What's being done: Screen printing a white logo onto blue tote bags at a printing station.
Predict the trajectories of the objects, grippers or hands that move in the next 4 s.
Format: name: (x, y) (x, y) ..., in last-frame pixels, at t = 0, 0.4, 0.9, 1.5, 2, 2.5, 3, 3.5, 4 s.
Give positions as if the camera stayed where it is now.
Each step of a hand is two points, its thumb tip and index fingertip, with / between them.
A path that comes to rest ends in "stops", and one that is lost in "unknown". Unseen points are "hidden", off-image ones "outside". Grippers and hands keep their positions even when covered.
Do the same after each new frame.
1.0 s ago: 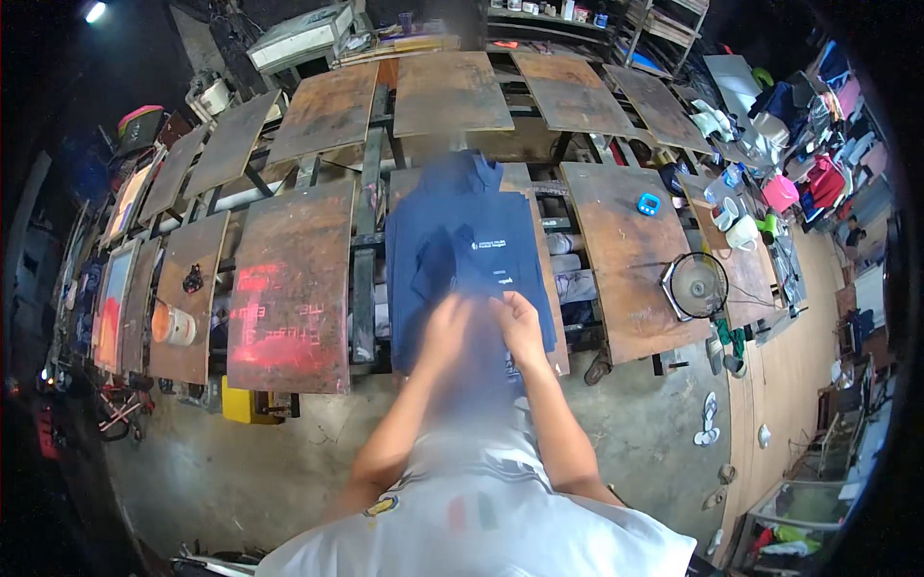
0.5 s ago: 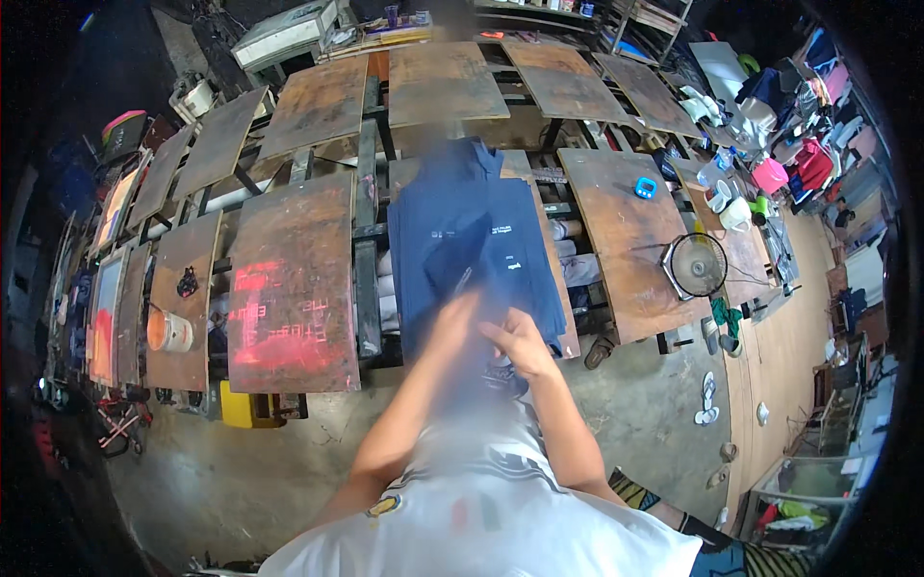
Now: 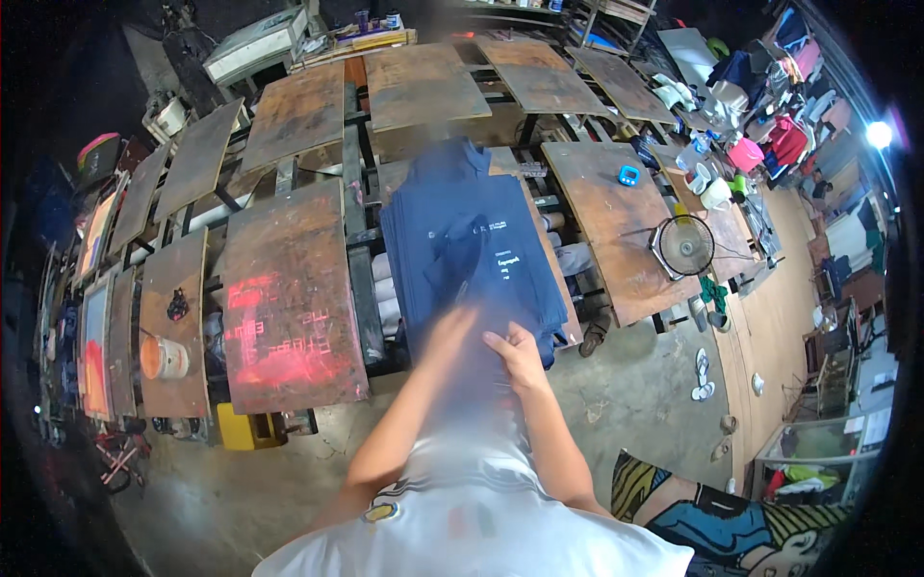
blue tote bag with white print: (476, 296) (482, 291) (501, 298) (523, 243) (514, 288) (512, 281) (520, 284) (522, 286) (549, 271)
left hand: (468, 311)/(479, 312) (483, 319)/(486, 311) (500, 264)/(496, 250) (558, 258)/(555, 231) (464, 334)/(452, 309) (473, 330)/(458, 307) (473, 320)/(463, 297) (494, 304)/(481, 309) (537, 296)/(514, 309)
right hand: (485, 334)/(485, 329) (487, 348)/(489, 324) (509, 343)/(503, 324) (559, 296)/(549, 287) (582, 317)/(572, 320) (563, 304)/(564, 303) (573, 310)/(574, 302) (567, 293)/(572, 297) (536, 296)/(544, 310)

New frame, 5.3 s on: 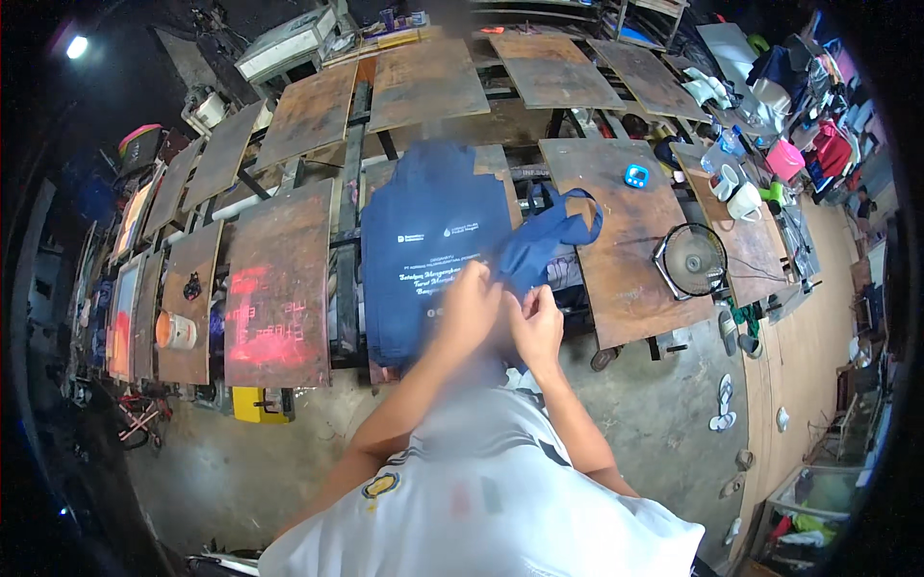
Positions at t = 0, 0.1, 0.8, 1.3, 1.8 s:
left hand: (494, 282)/(483, 278) (494, 287)/(481, 286) (482, 293)/(473, 288) (485, 300)/(484, 314) (481, 296)/(486, 305)
right hand: (510, 295)/(525, 305) (510, 296)/(522, 313) (496, 305)/(504, 321) (493, 305)/(496, 319) (497, 298)/(498, 308)

